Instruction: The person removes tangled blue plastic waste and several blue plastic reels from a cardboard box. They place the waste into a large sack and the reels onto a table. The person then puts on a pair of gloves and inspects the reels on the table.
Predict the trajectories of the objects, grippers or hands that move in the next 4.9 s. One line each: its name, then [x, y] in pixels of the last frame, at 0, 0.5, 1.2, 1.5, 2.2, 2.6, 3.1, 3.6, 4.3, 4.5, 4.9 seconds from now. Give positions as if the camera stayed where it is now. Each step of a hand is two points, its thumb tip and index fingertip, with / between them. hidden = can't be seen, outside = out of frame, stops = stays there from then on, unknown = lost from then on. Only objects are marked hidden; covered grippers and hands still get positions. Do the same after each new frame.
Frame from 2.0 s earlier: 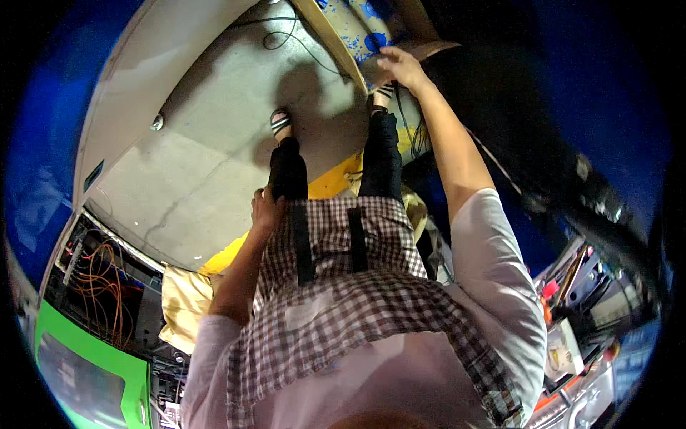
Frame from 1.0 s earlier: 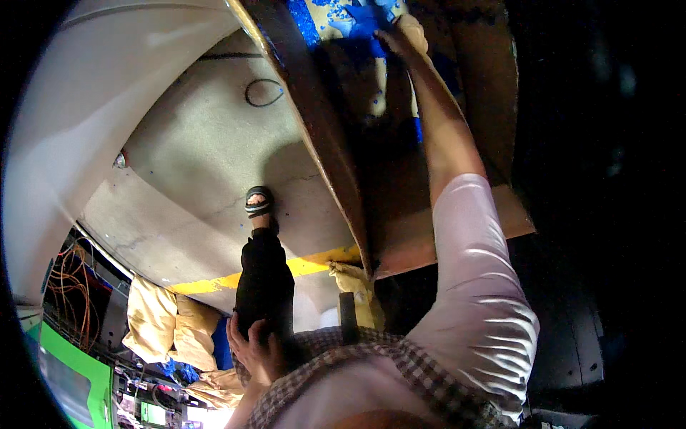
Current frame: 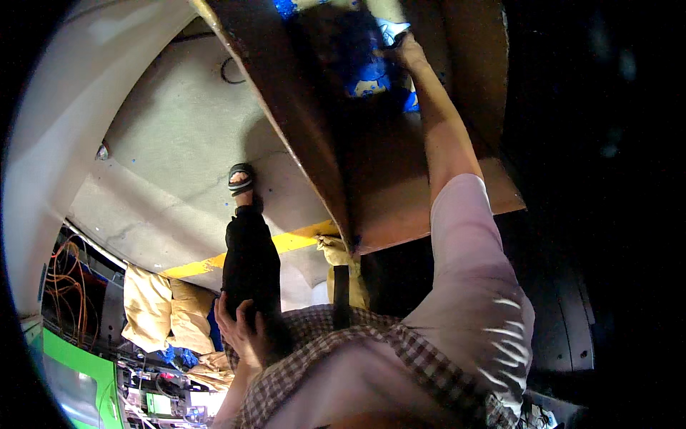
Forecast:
spiky blue plastic waste: [372, 59] [380, 85] [355, 79] [353, 73] [400, 64] [381, 64] [405, 45] [405, 319] [395, 367] [398, 349] hidden
left hand: [256, 315]/[248, 303] [257, 312]/[249, 301] [262, 311]/[255, 301] [262, 310]/[253, 300] [256, 300]/[251, 292] [258, 303]/[255, 296] [258, 300]/[254, 292] [243, 293]/[237, 280] [180, 281]/[181, 274] [181, 282]/[183, 274] [167, 283]/[169, 276]
right hand: [376, 51]/[398, 31] [392, 103]/[404, 78] [367, 85]/[378, 59] [368, 76]/[376, 50] [413, 60]/[419, 59] [384, 70]/[392, 76] [418, 49]/[421, 57] [418, 329]/[418, 300] [386, 361]/[390, 354] [391, 337]/[405, 337] [396, 304]/[410, 295]

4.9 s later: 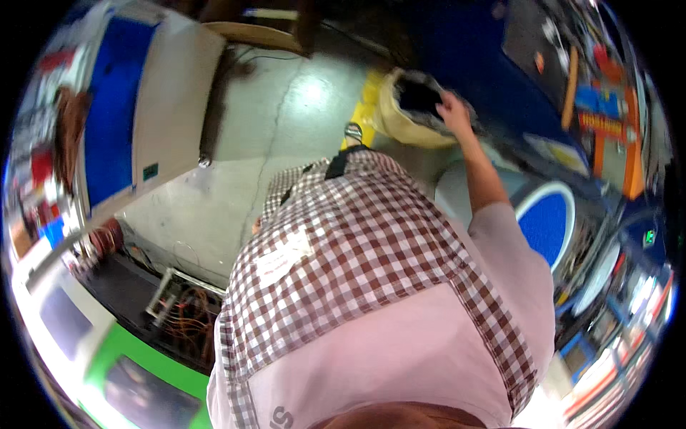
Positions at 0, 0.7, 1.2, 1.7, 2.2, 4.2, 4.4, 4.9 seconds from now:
left hand: [269, 210]/[272, 210] [289, 237]/[293, 235] [238, 206]/[242, 204] [155, 212]/[160, 212] [91, 158]/[92, 160] unknown
right hand: [439, 109]/[443, 96] [297, 120]/[285, 109] [264, 69]/[272, 67] [169, 87]/[177, 83] [149, 65]/[163, 66] unknown

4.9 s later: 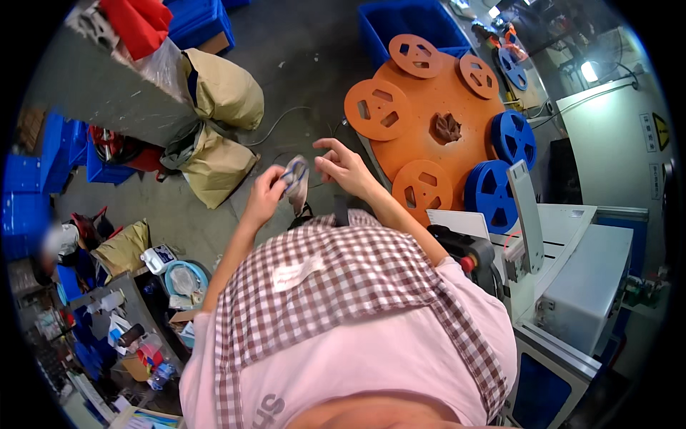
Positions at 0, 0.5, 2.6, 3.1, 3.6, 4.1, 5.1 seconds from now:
left hand: [288, 180]/[292, 179] [281, 44]/[277, 50] [178, 32]/[185, 24] [154, 27]/[165, 40] [166, 32]/[167, 58] [256, 39]/[273, 13] [279, 86]/[274, 89]
right hand: [322, 161]/[321, 149] [287, 41]/[286, 38] [165, 68]/[170, 68] [187, 61]/[185, 67] [210, 59]/[209, 63] [285, 77]/[282, 76] [356, 91]/[354, 92]

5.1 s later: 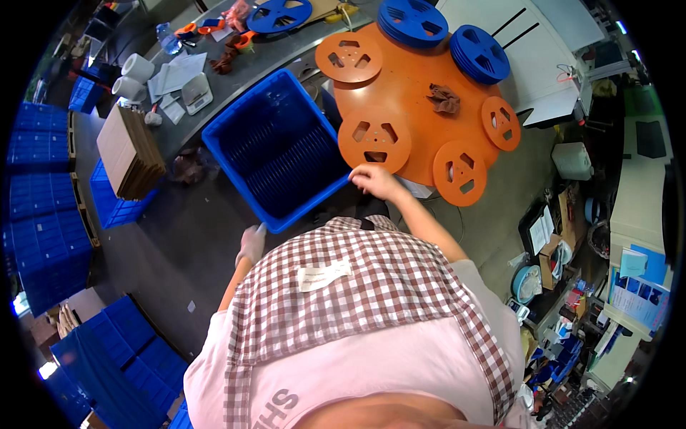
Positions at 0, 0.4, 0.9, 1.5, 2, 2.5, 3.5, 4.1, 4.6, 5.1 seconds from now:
stack of blue plastic reels: [413, 21] [413, 21] [411, 22] [411, 7] [327, 161] [229, 287] [226, 282] [220, 288] [211, 245] [212, 220]
blue plastic reel: hidden hidden hidden hidden hidden hidden hidden [295, 165] [290, 191] [303, 194]
left hand: [269, 225]/[266, 228] [295, 269]/[294, 273] [340, 287]/[339, 292] [318, 225]/[313, 228] [313, 143]/[322, 144] [235, 298]/[225, 278] [247, 306]/[234, 288] [227, 276]/[222, 266] [240, 165]/[219, 167] [241, 137]/[223, 139]
right hand: [356, 177]/[353, 176] [397, 60]/[400, 53] [384, 40]/[392, 29] [416, 27]/[419, 22] [336, 174]/[331, 158] [284, 236]/[277, 195] [266, 260]/[244, 203] [327, 154]/[296, 174] [282, 204]/[267, 215] [304, 201]/[284, 224]

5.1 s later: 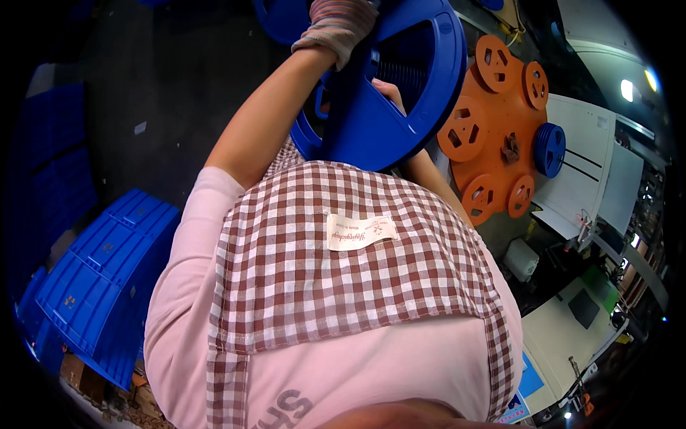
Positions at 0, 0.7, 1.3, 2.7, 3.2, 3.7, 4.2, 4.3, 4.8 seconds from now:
stack of blue plastic reels: [283, 17] [230, 8] [273, 36] [254, 29] [230, 38] [227, 57] [229, 129] [220, 136] [230, 145]
blue plastic reel: [384, 75] [419, 65] [388, 53] [363, 49] [351, 48] [347, 49] [428, 71] [428, 67] [402, 77]
left hand: outside outside [287, 56]/[287, 52] [279, 60]/[276, 53] [253, 70]/[252, 68] [239, 79]/[239, 76] [201, 129]/[204, 123] [198, 138]/[199, 133] [190, 177]/[184, 177]
right hand: [380, 81]/[338, 85] [464, 93]/[408, 78] [429, 78]/[416, 65] [335, 92]/[340, 52] [457, 79]/[471, 60] [440, 75]/[424, 64] [454, 74]/[451, 71] [446, 71]/[448, 72] [408, 76]/[415, 78]

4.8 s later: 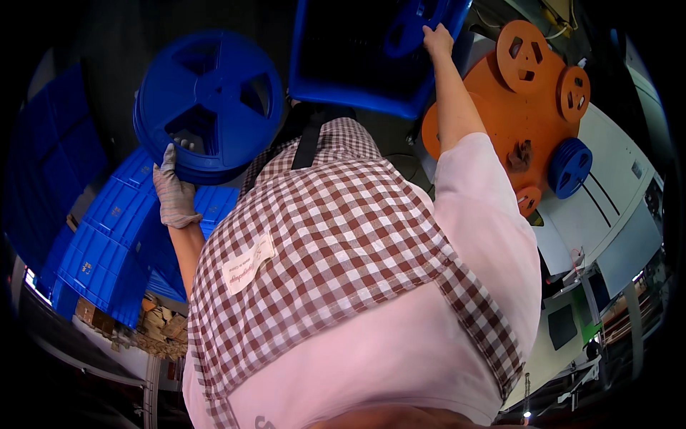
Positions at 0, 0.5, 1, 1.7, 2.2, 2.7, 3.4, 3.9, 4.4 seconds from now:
stack of blue plastic reels: [210, 105] [251, 64] [218, 66] [201, 18] [230, 15] [221, 25] [223, 20] [239, 16] [252, 20]
blue plastic reel: hidden hidden [281, 52] [380, 54] [361, 51] [359, 49] [364, 41] [378, 44] [374, 45]
left hand: [174, 143]/[171, 140] [195, 102]/[196, 97] [241, 74]/[237, 62] [238, 31]/[219, 28] [257, 31]/[252, 27] [248, 62]/[247, 58] [256, 67]/[255, 60] [270, 72]/[267, 66] [275, 59]/[275, 51]
right hand: [423, 24]/[432, 26] [285, 104]/[277, 69] [303, 57]/[316, 19] [424, 80]/[398, 60] [417, 78]/[406, 51] [406, 41]/[453, 12] outside/[422, 14] [430, 18]/[422, 16] [358, 67]/[430, 14]

